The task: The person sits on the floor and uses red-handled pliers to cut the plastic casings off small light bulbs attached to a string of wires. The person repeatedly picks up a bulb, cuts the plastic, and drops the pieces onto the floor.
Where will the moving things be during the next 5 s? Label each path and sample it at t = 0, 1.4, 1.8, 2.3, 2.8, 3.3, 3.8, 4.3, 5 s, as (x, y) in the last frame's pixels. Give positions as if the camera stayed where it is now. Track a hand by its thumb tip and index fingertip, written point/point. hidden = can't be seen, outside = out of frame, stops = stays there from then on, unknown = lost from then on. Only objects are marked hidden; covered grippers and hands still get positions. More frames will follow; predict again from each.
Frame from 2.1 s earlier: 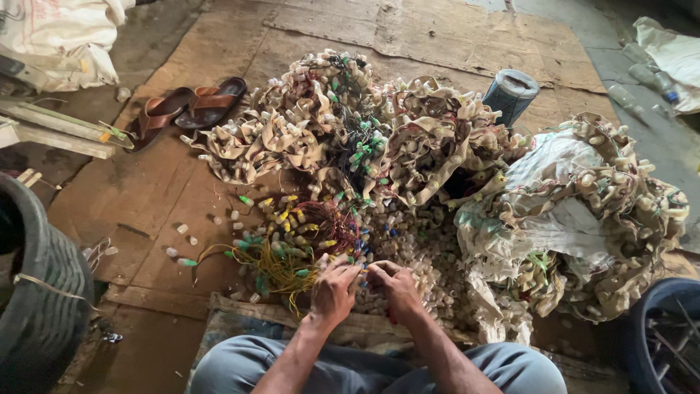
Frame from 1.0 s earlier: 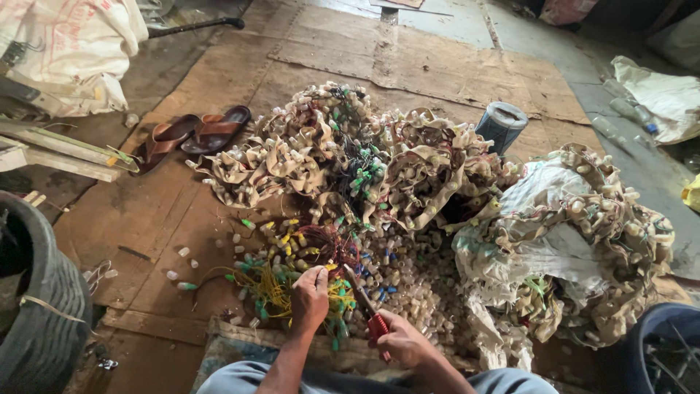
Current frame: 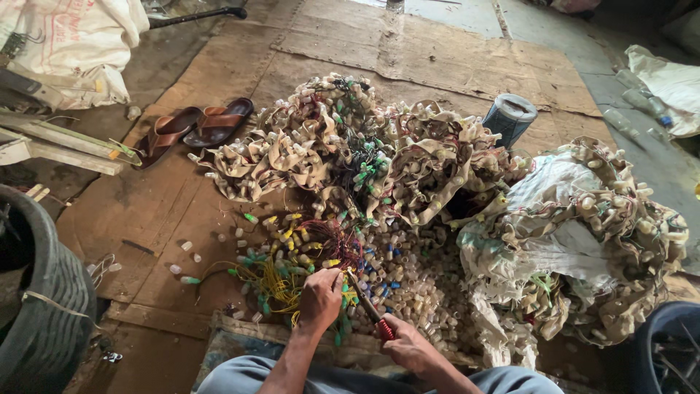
red-handled pliers: (373, 312) (369, 305) (411, 308) (396, 305) (396, 316) (396, 335) stops
left hand: (341, 275)/(340, 272) (341, 276)/(340, 273) (345, 279)/(339, 265) (352, 311)/(352, 307) (351, 301)/(361, 292) (352, 303)/(360, 294) (355, 301)/(358, 296) (347, 307)/(353, 299) (356, 313)/(361, 288)
right hand: (384, 348)/(382, 336) (375, 329)/(379, 325) (399, 300)/(401, 315) (392, 307)/(394, 312) (370, 286)/(372, 301) (373, 291)/(370, 287) (398, 287)/(411, 261) (374, 303)/(371, 291) (376, 296)/(374, 296)

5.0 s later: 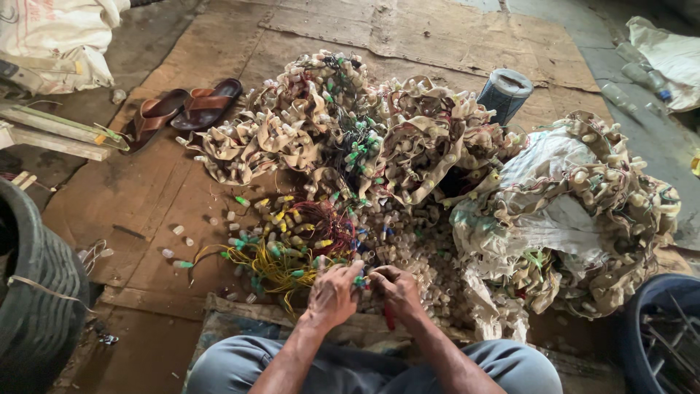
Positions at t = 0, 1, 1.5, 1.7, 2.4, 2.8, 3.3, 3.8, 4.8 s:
red-handled pliers: (388, 309) (390, 271) (367, 284) (368, 285) (375, 270) (394, 265) (402, 266) (383, 290) (383, 290)
yellow wire string with green bulbs: (282, 267) (282, 261) (278, 263) (279, 263) (282, 264) (280, 261) (286, 261) (296, 249) (286, 261)
left hand: (353, 290)/(358, 266) (350, 264)/(350, 261) (339, 254)/(336, 249) (341, 255)/(338, 250) (338, 254)/(338, 251) (353, 271)/(354, 259) (329, 269)/(339, 251) (287, 236)/(280, 228) (355, 277)/(361, 265)
right hand: (373, 274)/(371, 274) (385, 289)/(387, 291) (382, 330)/(372, 312) (381, 328)/(371, 310) (367, 290)/(373, 303) (391, 278)/(392, 283) (393, 283)/(397, 281) (384, 276)/(393, 260) (374, 257)/(371, 279)

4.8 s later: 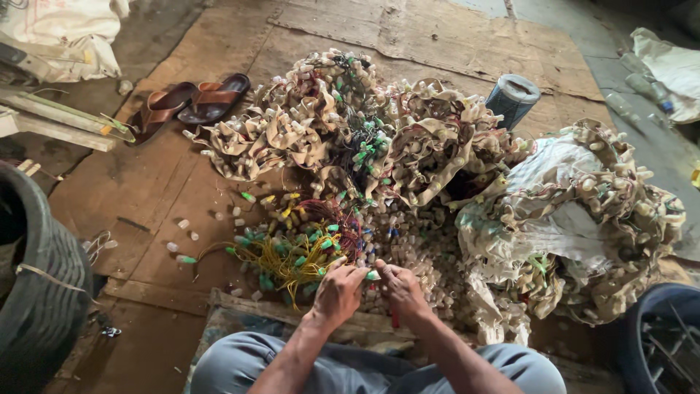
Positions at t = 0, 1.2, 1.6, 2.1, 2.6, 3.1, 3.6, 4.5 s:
red-handled pliers: (395, 315) (395, 315) (395, 315) (396, 296) (403, 278) (372, 289) (371, 287) (398, 271)
left hand: (360, 281)/(367, 269) (354, 277)/(360, 267) (354, 275)/(354, 252) (353, 267)/(352, 260) (348, 260)/(347, 255) (334, 249)/(332, 245) (337, 253)/(335, 248) (331, 243)/(328, 230)
right hand: (380, 261)/(376, 283) (370, 271)/(367, 270) (379, 269)/(375, 262) (399, 284)/(412, 274) (391, 283)/(395, 286) (381, 320)/(370, 305) (380, 315)/(373, 304) (392, 276)/(390, 278)

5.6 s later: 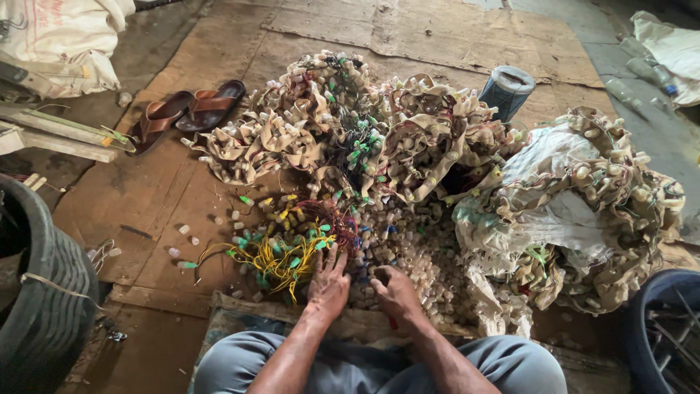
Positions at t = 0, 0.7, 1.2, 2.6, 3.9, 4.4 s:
red-handled pliers: (393, 317) (393, 317) (393, 317) (393, 317) (361, 286) (363, 287)
left hand: (348, 281)/(345, 275) (355, 277)/(353, 272) (351, 276)/(356, 274) (361, 277)/(365, 267) (331, 248)/(328, 246) (333, 253)/(332, 249)
right hand: (372, 280)/(377, 270) (370, 272)/(367, 279) (370, 279)/(365, 264) (375, 271)/(372, 265) (375, 317)/(367, 303) (375, 314)/(370, 304)

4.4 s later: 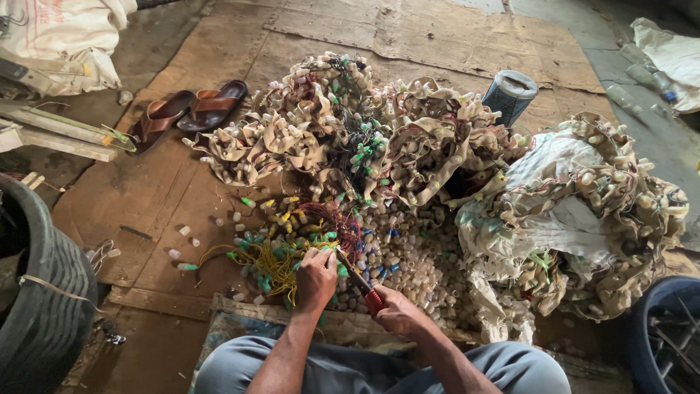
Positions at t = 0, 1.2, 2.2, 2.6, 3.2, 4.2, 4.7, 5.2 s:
red-handled pliers: (364, 290) (387, 274) (386, 304) stops
left hand: (333, 254)/(332, 251) (327, 244)/(329, 240) (308, 244)/(308, 243) (346, 262)/(335, 253) (318, 248)/(322, 247) (334, 275)/(316, 285) (354, 277)/(359, 266) (349, 279)/(355, 271)
right hand: (376, 316)/(370, 307) (383, 281)/(380, 285) (374, 275)/(376, 267) (341, 291)/(346, 270) (332, 303)/(344, 286) (374, 266)/(369, 260) (371, 263)/(362, 272) (370, 262)/(366, 272)

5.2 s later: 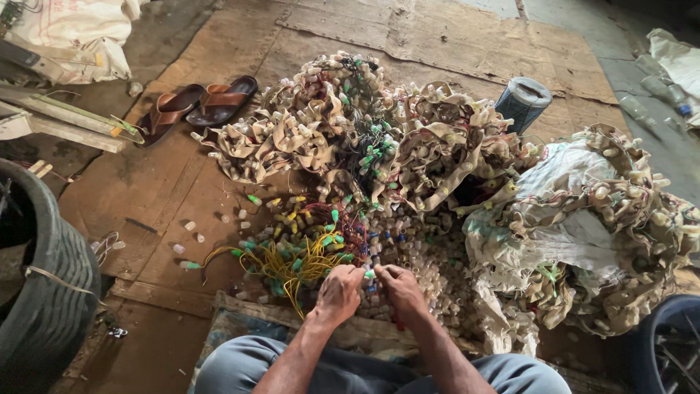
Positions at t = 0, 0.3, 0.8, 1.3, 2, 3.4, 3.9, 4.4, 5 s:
red-handled pliers: (398, 318) (398, 318) (398, 318) (398, 318) (398, 283) (370, 291) (391, 300) (385, 298) (385, 311)
left hand: (354, 281)/(360, 274) (353, 282)/(361, 273) (361, 277)/(359, 276) (358, 280)/(361, 266) (357, 264)/(356, 258) (349, 260)/(347, 254) (357, 279)/(360, 259) (351, 282)/(351, 279) (358, 286)/(367, 274)
right hand: (375, 266)/(370, 275) (375, 271)/(372, 267) (395, 266)/(400, 248) (379, 267)/(373, 265) (398, 293)/(399, 296) (362, 305)/(367, 311) (381, 291)/(381, 306) (376, 303)/(382, 308) (379, 275)/(374, 279)

